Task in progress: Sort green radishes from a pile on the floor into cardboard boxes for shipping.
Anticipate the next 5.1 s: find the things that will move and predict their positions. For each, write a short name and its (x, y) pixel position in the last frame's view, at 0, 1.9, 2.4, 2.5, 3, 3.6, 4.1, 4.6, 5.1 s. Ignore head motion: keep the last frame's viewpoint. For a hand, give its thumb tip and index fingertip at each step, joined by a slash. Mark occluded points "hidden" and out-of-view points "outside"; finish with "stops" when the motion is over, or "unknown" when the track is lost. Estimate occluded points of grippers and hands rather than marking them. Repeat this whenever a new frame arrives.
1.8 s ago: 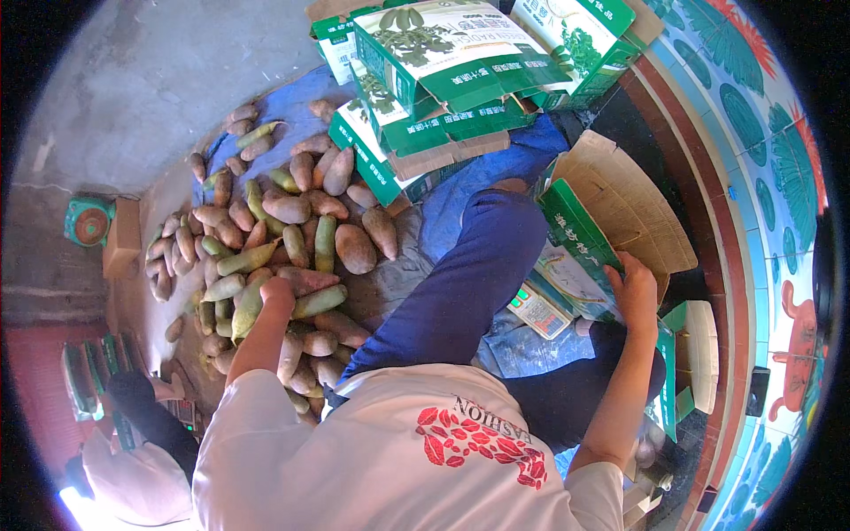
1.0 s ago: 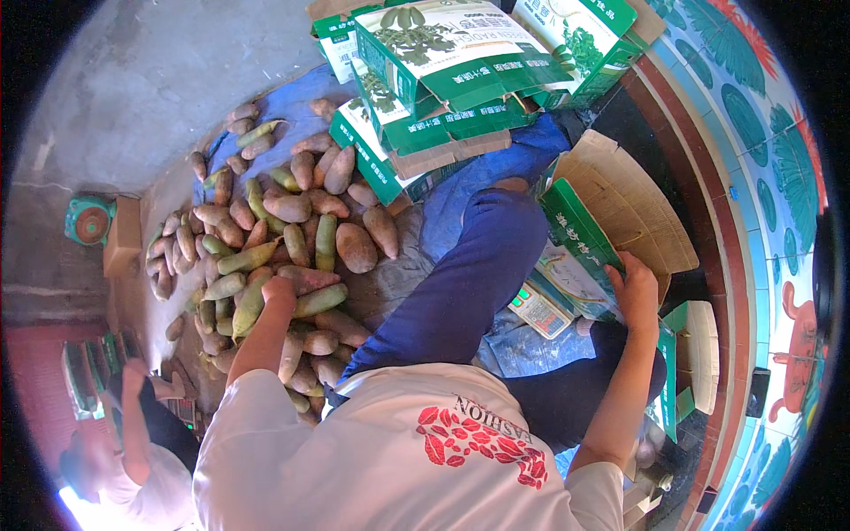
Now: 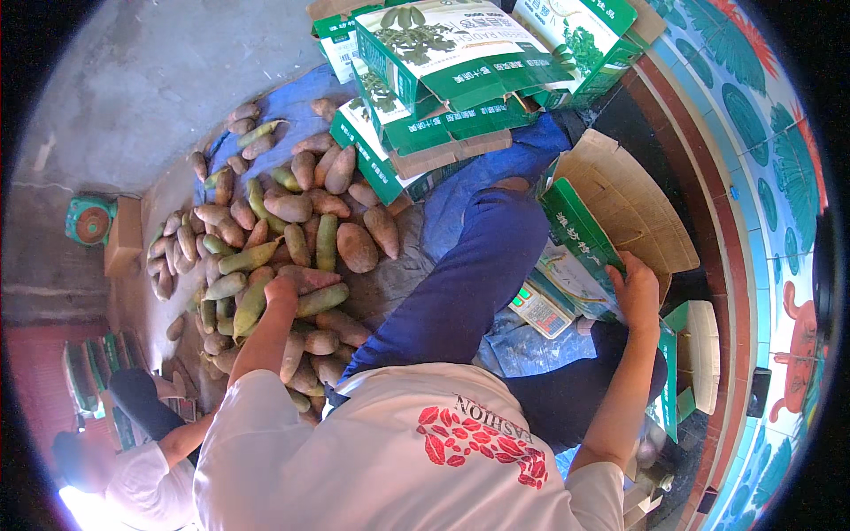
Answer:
left hand: (291, 293)/(290, 290) (607, 231)/(610, 208) (545, 181)/(548, 174) (467, 167)/(469, 161) (310, 308)/(301, 295) (305, 346)/(298, 329) (307, 348)/(298, 319) (311, 292)/(293, 268) (313, 296)/(293, 273)
right hand: (614, 270)/(621, 258) (598, 281)/(600, 274) (609, 273)/(611, 269) (609, 274)/(611, 265) (610, 271)/(613, 262) stops

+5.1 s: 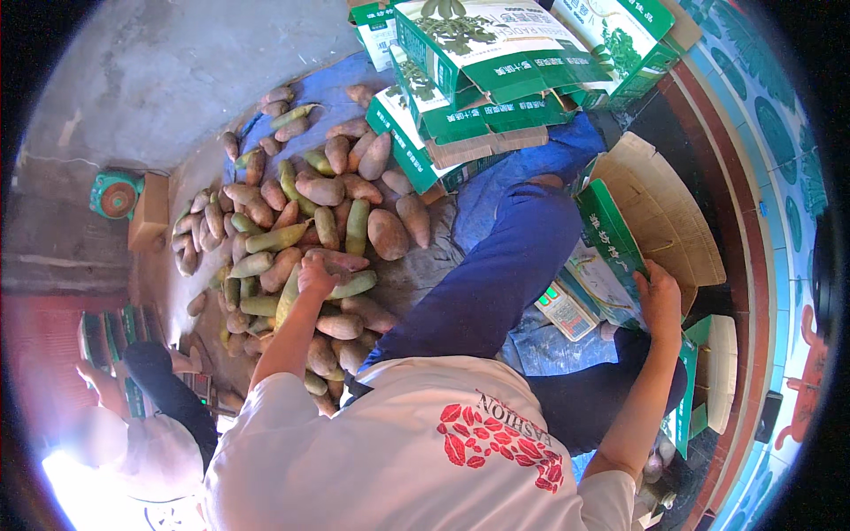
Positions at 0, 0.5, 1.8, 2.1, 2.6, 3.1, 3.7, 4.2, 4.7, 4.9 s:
oblong brown radish: (332, 263) (338, 268) (385, 186) (521, 150) (650, 231) hidden hidden hidden hidden hidden
left hand: (340, 280)/(321, 256) (348, 272)/(331, 255) (391, 209)/(363, 177) (507, 176)/(491, 123) (648, 245)/(662, 204) (592, 195)/(595, 159) (330, 235)/(316, 217) (360, 322)/(348, 302) (325, 291)/(315, 263) (316, 293)/(298, 263)
right hand: (642, 276)/(648, 265) (642, 276)/(646, 265) (642, 284)/(646, 271) (641, 285)/(645, 274) (641, 286)/(646, 282) (652, 282)/(654, 278) (654, 278)/(657, 275) (653, 273)/(658, 267) stops

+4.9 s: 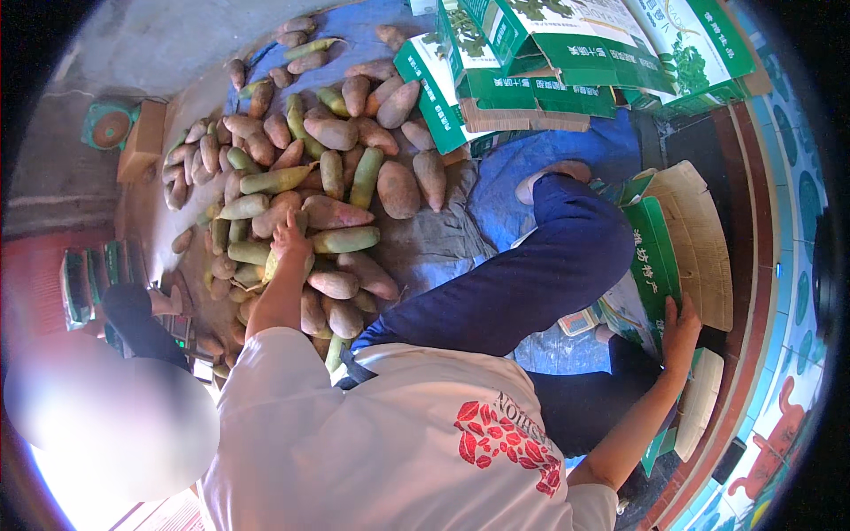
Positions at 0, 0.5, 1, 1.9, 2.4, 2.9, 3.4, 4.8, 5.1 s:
green radish: (345, 239) (345, 239) (355, 239) (334, 246) (366, 195) (422, 168) (681, 190) hidden hidden
long yellow-green radish: (276, 256) (282, 248) (299, 238) stops
left hand: (311, 243)/(295, 209) (319, 244)/(319, 223) (362, 256)/(378, 230) (366, 263)/(375, 240) (375, 195)/(362, 175) (412, 167)/(403, 138) (663, 170)/(666, 112) (367, 206)/(363, 200) (345, 276)/(346, 257)
right hand: (676, 298)/(680, 297) (675, 298)/(681, 294) (675, 298)/(682, 292) (674, 297)/(683, 291) (668, 300)/(674, 293) (662, 304)/(666, 300) (660, 305)/(664, 299) (671, 302)/(673, 300) (672, 297)/(679, 291)

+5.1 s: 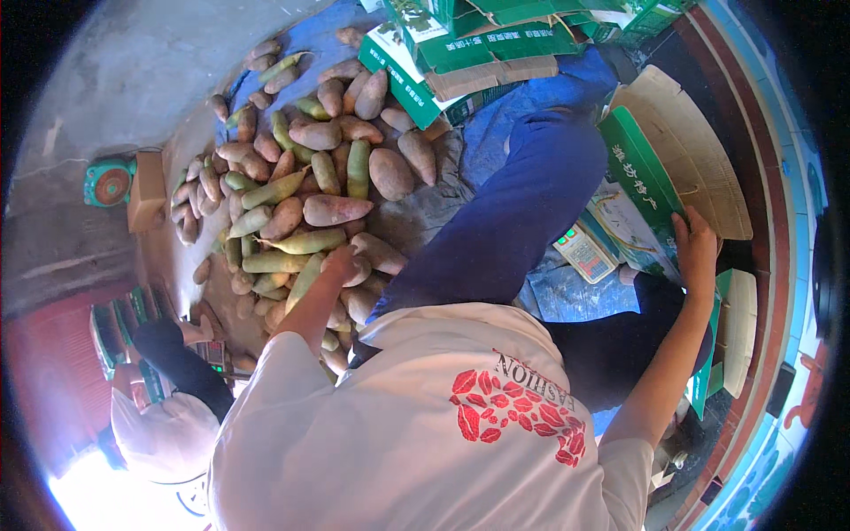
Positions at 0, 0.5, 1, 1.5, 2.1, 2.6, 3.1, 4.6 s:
plump brown radish: (355, 271) (338, 275) (363, 228) (446, 61) (667, 143) (646, 173) (646, 173) hidden
left hand: (360, 266)/(358, 248) (368, 278)/(368, 262) (375, 237)/(355, 209) (433, 76)/(387, 42) (658, 162)/(682, 119) (647, 146)/(669, 123) (440, 126)/(444, 115) (390, 279)/(396, 262)
right hand: (681, 216)/(687, 209) (683, 217)/(689, 213) (679, 220)/(684, 214) (659, 234)/(661, 226) (649, 234)/(652, 230) (653, 233)/(656, 229) (664, 224)/(667, 221) (680, 213)/(684, 206)

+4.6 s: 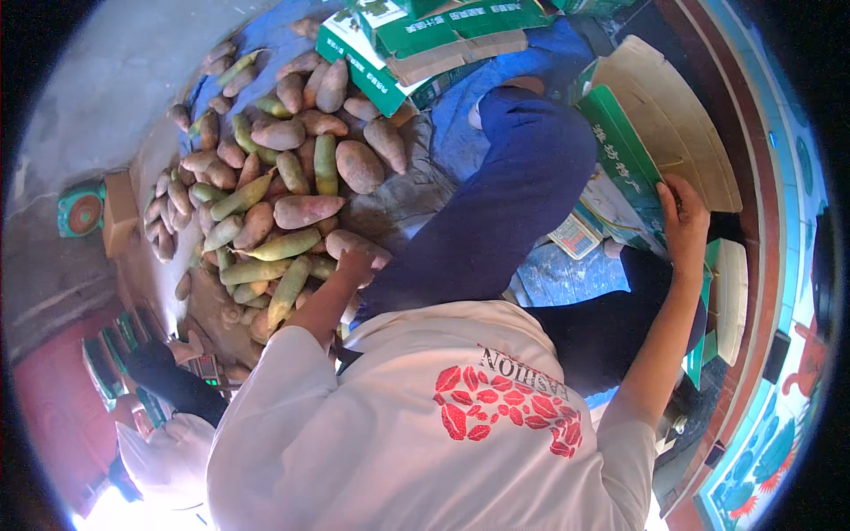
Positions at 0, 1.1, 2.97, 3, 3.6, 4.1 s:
left hand: (369, 273)/(374, 255) (329, 279)/(316, 261) (337, 254)/(325, 240) (337, 258)/(325, 244) (353, 314)/(356, 309) (349, 312)/(352, 306)
right hand: (665, 188)/(669, 181) (754, 234)/(752, 231) (749, 242)/(746, 236) (749, 241)/(746, 236) (747, 235)/(743, 233) (744, 232)/(741, 231)

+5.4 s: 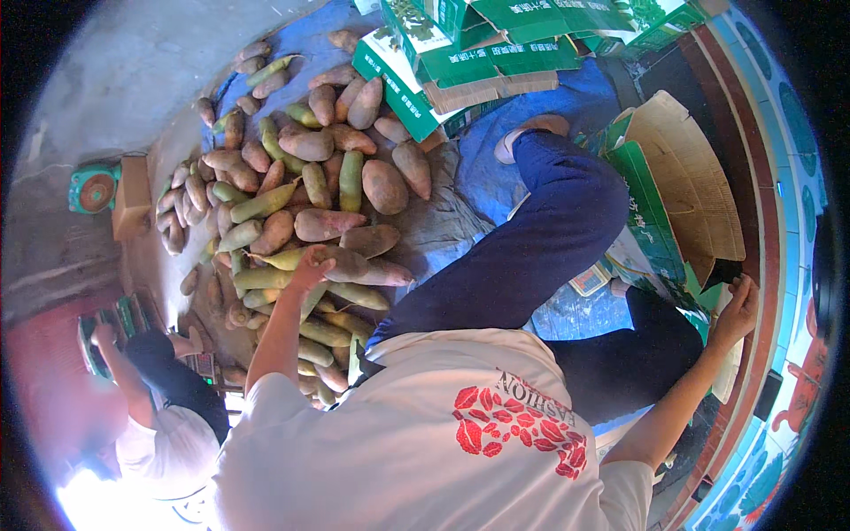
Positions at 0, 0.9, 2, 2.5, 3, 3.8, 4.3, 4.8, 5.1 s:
fat brown radish: (337, 263) (316, 244) (319, 237) (318, 230) (321, 223) (567, 89) (679, 192) (663, 204) hidden
left hand: (337, 263)/(328, 249) (314, 240)/(301, 229) (307, 230)/(301, 220) (301, 223)/(308, 218) (335, 232)/(311, 212) (559, 120)/(542, 40) (673, 182)/(688, 154) (467, 105)/(470, 90) (366, 210)/(363, 197)
right hand: (748, 281)/(745, 275) (748, 285)/(745, 279) (748, 280)/(745, 275) (749, 284)/(747, 278) (748, 284)/(746, 278) (734, 246)/(734, 244) (736, 258)/(736, 255) (738, 252)/(736, 249) (734, 245)/(732, 243)

